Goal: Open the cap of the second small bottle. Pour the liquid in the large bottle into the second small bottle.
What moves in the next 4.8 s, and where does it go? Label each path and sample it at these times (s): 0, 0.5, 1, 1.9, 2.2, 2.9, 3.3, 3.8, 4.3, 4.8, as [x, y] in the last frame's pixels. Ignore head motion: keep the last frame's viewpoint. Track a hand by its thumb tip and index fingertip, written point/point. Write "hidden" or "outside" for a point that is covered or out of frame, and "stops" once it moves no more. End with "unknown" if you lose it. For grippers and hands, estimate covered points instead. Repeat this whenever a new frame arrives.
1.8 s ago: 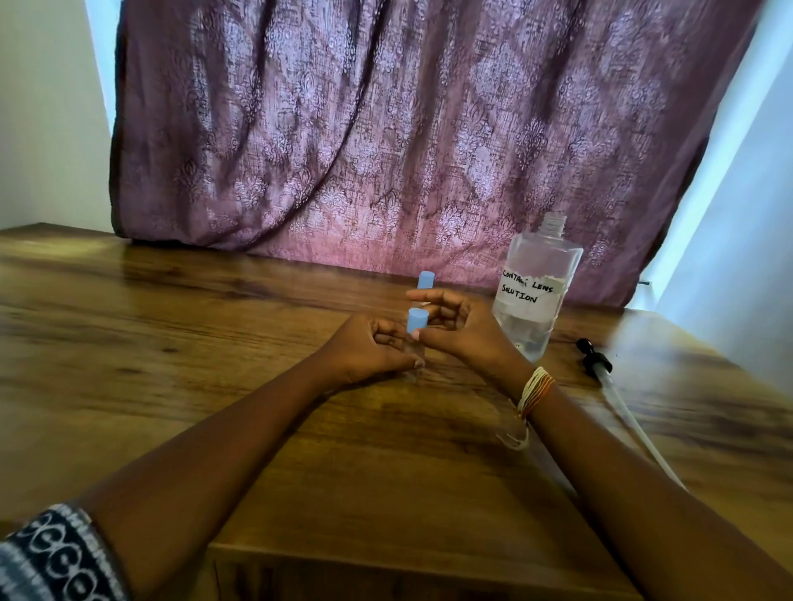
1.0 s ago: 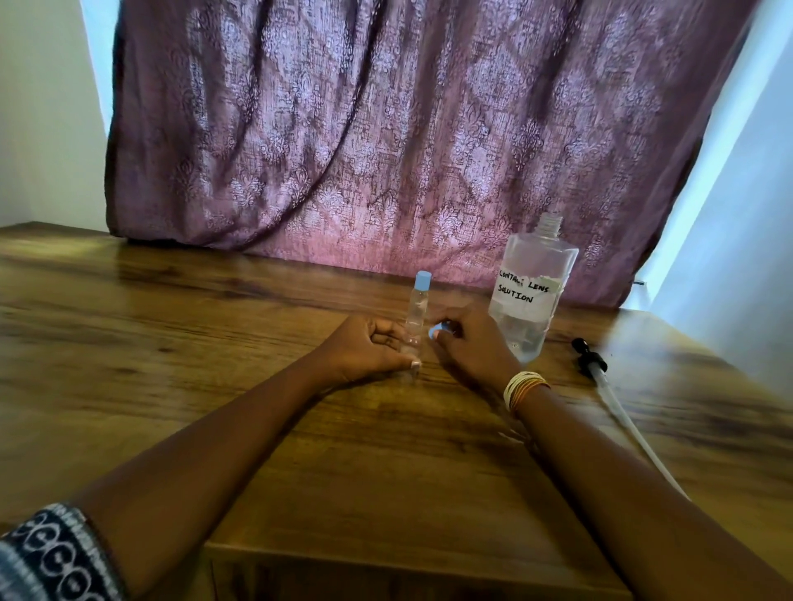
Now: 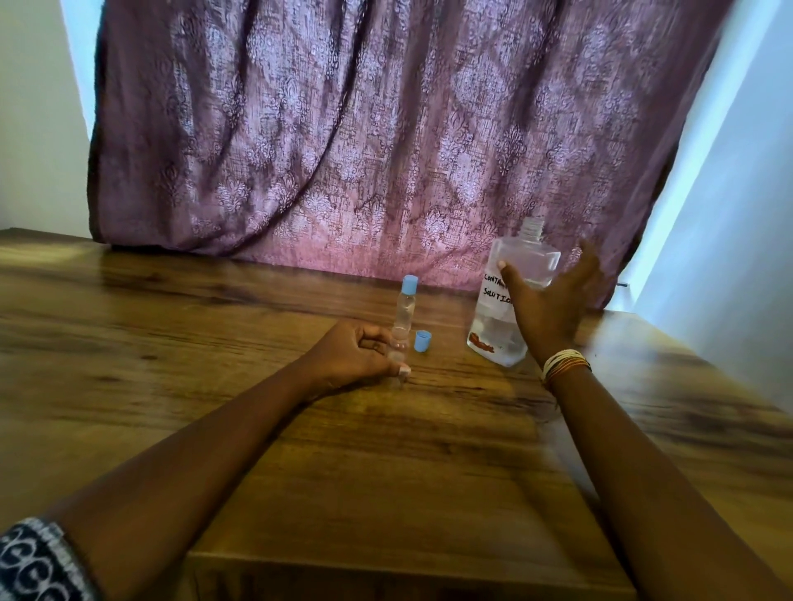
large clear contact lens solution bottle: [509, 297] [500, 299] [469, 304] [471, 306] [471, 302] stops
left hand: [405, 375]/[404, 351] [402, 349]/[407, 339] [402, 343]/[411, 330] stops
right hand: [499, 266]/[569, 246] [472, 298]/[506, 253] [444, 329]/[444, 274] [436, 324]/[427, 280] [436, 318]/[427, 280] [441, 313]/[428, 277] stops

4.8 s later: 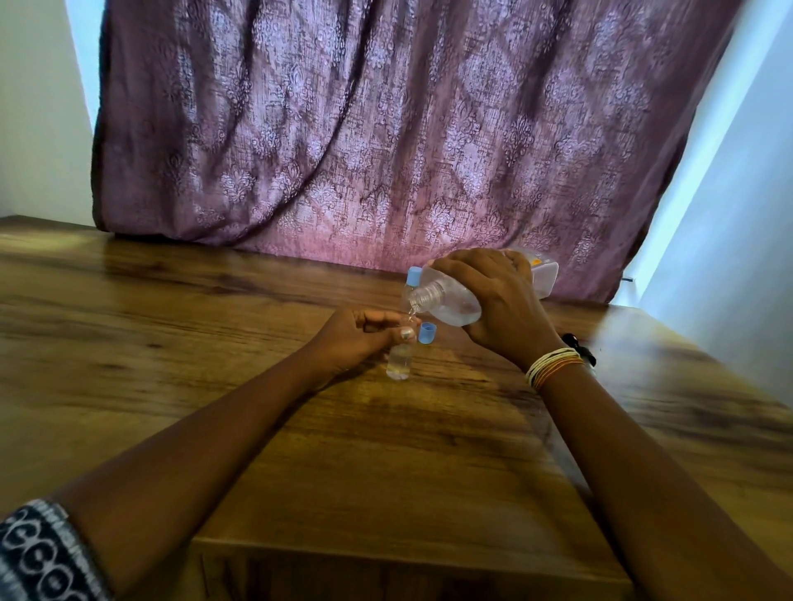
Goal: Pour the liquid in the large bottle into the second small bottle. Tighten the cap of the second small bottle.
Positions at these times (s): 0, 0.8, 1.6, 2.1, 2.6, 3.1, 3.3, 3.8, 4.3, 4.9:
small blue bottle cap: [428, 332] [428, 332] [428, 332] [428, 332] [428, 332] [428, 332] [428, 332] [430, 340] [409, 311] [411, 315]
large clear contact lens solution bottle: [482, 289] [482, 289] [479, 291] [481, 292] [493, 296] [493, 284] [497, 277] stops
left hand: [408, 334]/[416, 323] [406, 335]/[415, 323] [406, 335]/[414, 324] [407, 333]/[416, 322] [409, 333]/[418, 320] [411, 334]/[419, 323] [412, 336]/[420, 324] [412, 338]/[419, 327] [410, 340]/[417, 328] [407, 354]/[413, 343]
right hand: [452, 304]/[438, 264] [450, 303]/[438, 264] [447, 305]/[438, 263] [463, 290]/[498, 239] [475, 332]/[478, 288] [475, 344]/[489, 321] [451, 337]/[463, 330] [433, 341]/[420, 336] [408, 315]/[414, 303] [399, 326]/[401, 291]

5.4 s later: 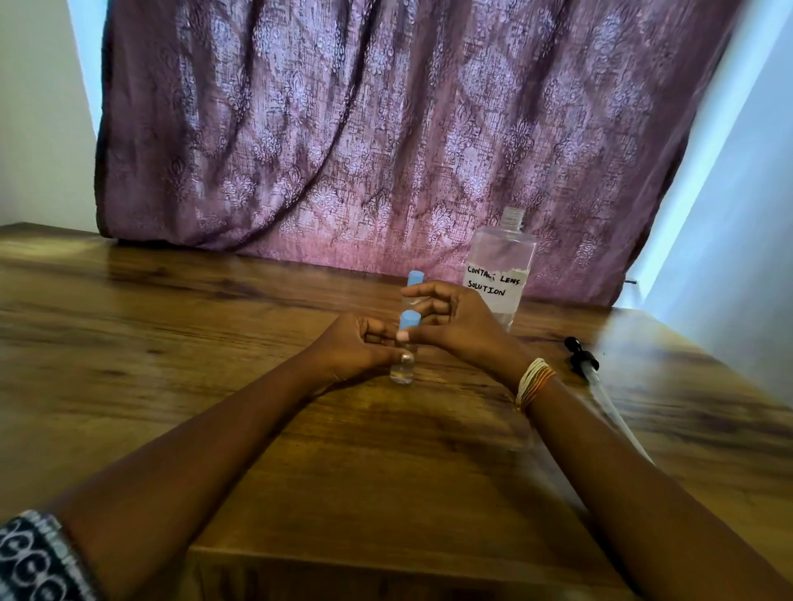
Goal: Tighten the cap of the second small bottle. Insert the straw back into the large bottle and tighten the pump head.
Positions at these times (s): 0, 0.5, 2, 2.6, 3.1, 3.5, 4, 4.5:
small blue bottle cap: [410, 322] [408, 323] [387, 279] stops
small clear bottle: [404, 361] [403, 361] [384, 308] stops
large clear contact lens solution bottle: [497, 279] [497, 279] [497, 279] [493, 293] [476, 317] stops
black pump head with straw: [595, 383] [595, 383] hidden [572, 342] [604, 149] [620, 52] [517, 177] [508, 194]
left hand: [409, 358]/[412, 346] [406, 358]/[414, 343] [502, 283]/[469, 257] [518, 231]/[504, 235] [502, 240]/[498, 252] [500, 243]/[501, 255] [503, 242]/[500, 245] [501, 245]/[486, 245]
right hand: [400, 338]/[403, 291] [402, 340]/[394, 297] [511, 346]/[517, 351] [552, 327]/[560, 327] [629, 104]/[621, 100] [627, 11]/[624, 11] [498, 177]/[496, 158] [459, 215]/[484, 216]

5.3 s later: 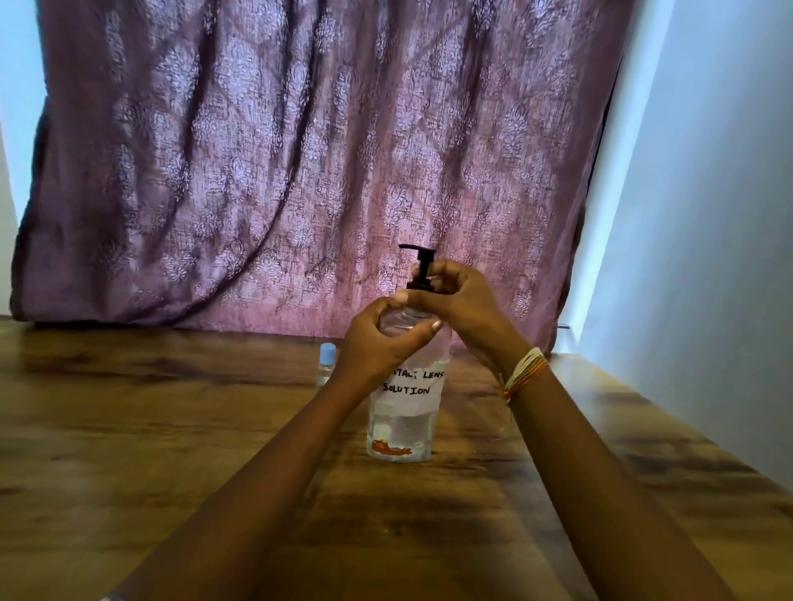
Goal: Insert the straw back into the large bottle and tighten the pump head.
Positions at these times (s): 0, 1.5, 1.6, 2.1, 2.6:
large clear contact lens solution bottle: [408, 384] [409, 384] [409, 384] [414, 368] [403, 345]
left hand: [433, 322]/[415, 307] [439, 325]/[414, 314] [437, 336]/[411, 314] [342, 357]/[305, 342] [320, 384]/[325, 380]
right hand: [401, 298]/[407, 273] [413, 299]/[417, 271] [426, 327]/[429, 289] [395, 401]/[402, 369] [390, 381]/[401, 354]

